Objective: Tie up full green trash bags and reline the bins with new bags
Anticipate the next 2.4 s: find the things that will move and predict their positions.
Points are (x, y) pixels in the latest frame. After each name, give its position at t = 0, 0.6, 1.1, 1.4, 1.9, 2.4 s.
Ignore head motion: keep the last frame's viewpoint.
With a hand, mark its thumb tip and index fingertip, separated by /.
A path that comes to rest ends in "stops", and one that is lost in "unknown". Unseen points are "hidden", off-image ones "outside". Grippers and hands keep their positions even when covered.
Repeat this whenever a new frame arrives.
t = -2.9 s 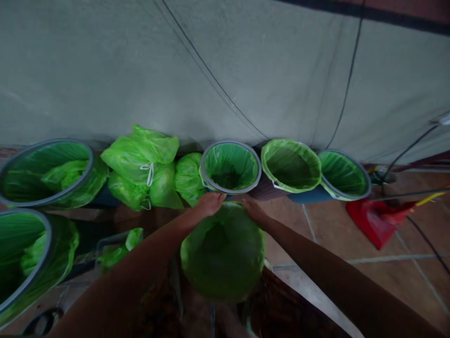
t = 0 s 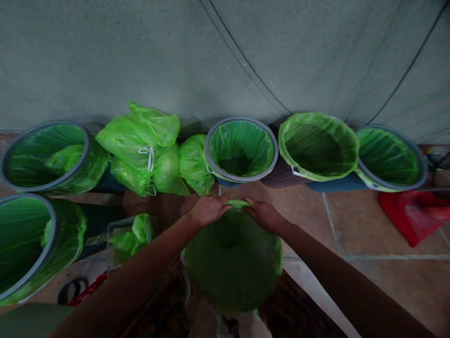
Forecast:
light gray bin with green liner: (233, 255) (231, 233) (234, 233) (231, 246) (229, 251) (228, 251)
left hand: (228, 207)/(224, 205) (223, 198)/(220, 178) (226, 192)/(223, 189) (232, 202)/(235, 192) (223, 196)/(224, 187) (221, 207)/(224, 196)
right hand: (243, 210)/(241, 207) (274, 224)/(277, 215) (248, 195)/(244, 187) (256, 211)/(253, 202) (260, 208)/(257, 196) (242, 207)/(237, 196)

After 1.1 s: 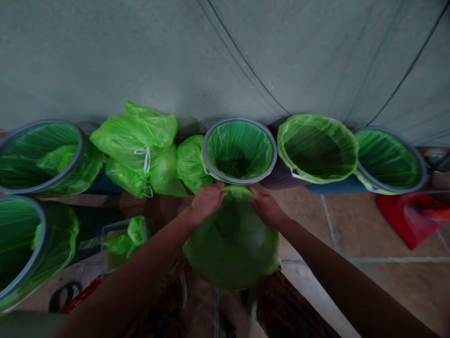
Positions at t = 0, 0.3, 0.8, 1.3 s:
light gray bin with green liner: (232, 238) (229, 251) (226, 257) (226, 256)
left hand: (224, 195)/(221, 191) (230, 205)/(233, 194) (221, 199)/(222, 190) (220, 210)/(222, 199)
right hand: (247, 198)/(242, 190) (255, 215)/(252, 205) (259, 212)/(256, 200) (240, 210)/(235, 199)

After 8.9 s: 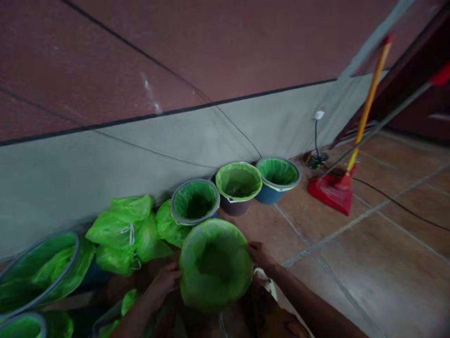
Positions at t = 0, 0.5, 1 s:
light gray bin with green liner: (215, 265) (304, 222) (315, 210)
left hand: (189, 271)/(186, 273) (276, 213)/(277, 215) (291, 208)/(289, 207)
right hand: (244, 248)/(245, 255) (336, 224)/(333, 228) (344, 213)/(342, 216)

